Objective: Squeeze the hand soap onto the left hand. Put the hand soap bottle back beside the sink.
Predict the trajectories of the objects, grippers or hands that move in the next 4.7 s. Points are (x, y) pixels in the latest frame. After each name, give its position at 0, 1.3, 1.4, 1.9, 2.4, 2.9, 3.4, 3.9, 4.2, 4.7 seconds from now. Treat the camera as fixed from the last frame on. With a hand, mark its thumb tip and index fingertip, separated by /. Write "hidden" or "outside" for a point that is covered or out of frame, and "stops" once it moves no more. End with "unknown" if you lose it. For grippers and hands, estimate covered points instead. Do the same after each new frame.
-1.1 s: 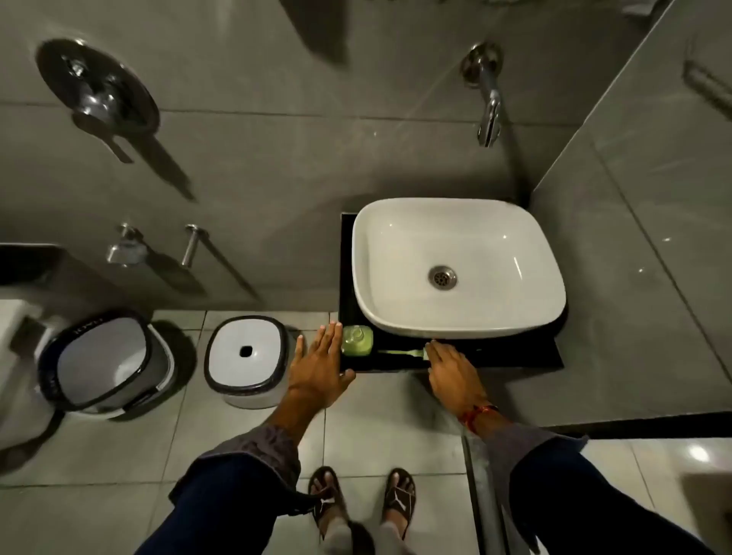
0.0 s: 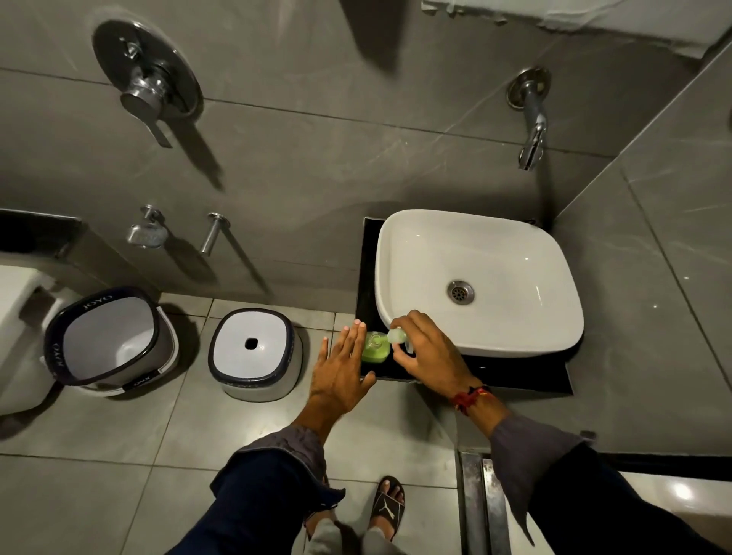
soap pump cap with tube: (398, 338) (375, 334) (376, 333) (380, 333) stops
right hand: (396, 345)/(394, 329) (366, 338)/(380, 325) (370, 339)/(381, 331) (368, 335)/(383, 333) (367, 340)/(383, 334) (369, 340)/(384, 334) (370, 336)/(387, 332) (368, 339)/(378, 350) (385, 350)/(397, 322) (386, 359)/(390, 350)

